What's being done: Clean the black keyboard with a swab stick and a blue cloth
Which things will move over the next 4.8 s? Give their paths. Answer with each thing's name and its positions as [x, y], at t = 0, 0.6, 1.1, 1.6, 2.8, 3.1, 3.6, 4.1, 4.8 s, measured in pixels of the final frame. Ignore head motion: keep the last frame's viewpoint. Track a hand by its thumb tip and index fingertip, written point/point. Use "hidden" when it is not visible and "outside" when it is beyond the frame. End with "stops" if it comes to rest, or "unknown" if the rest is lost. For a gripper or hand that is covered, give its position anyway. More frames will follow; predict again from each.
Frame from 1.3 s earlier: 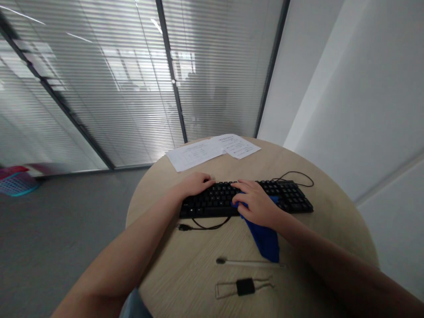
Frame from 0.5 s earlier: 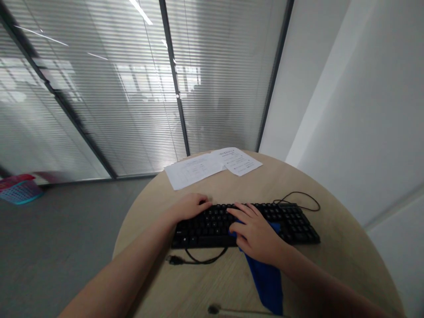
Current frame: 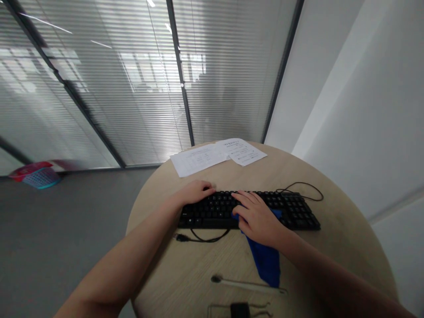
blue cleaning cloth: [264, 252] [263, 253] [265, 253] [266, 255] [265, 253] [265, 255] [263, 251] [270, 252] [280, 255]
right hand: [242, 219]/[234, 217] [243, 219]/[235, 220] [243, 218]/[236, 218] [245, 219]/[235, 215] [244, 218]/[235, 215] [244, 219]/[235, 217] [249, 215]/[243, 216] unknown

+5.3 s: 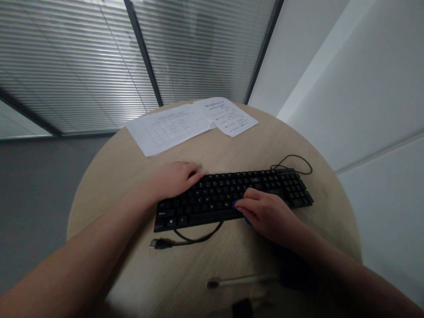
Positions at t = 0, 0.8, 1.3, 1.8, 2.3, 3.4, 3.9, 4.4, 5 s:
blue cleaning cloth: [286, 249] [288, 246] [289, 245] [293, 240] [294, 242] [294, 235] stops
right hand: [240, 208]/[236, 210] [248, 209]/[242, 209] [246, 206]/[241, 207] [258, 205]/[251, 206] [257, 203]/[251, 206] [261, 204]/[253, 206] [269, 203]/[260, 204] [267, 201]/[257, 198] [269, 200]/[262, 202]

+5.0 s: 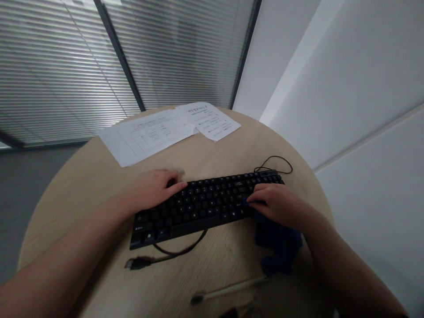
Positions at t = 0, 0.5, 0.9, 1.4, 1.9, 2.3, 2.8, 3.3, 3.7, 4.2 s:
blue cleaning cloth: [277, 235] [276, 237] [274, 241] [287, 224] [285, 225] [289, 220] [282, 232] [281, 232] [282, 233] [285, 227]
right hand: [252, 204]/[246, 206] [249, 204]/[245, 208] [239, 207]/[238, 210] [278, 182]/[271, 182] [275, 195]/[269, 193] [291, 187]/[284, 183] [266, 200]/[260, 198] [264, 199]/[258, 196] [263, 200]/[257, 199] [278, 194]/[270, 193]

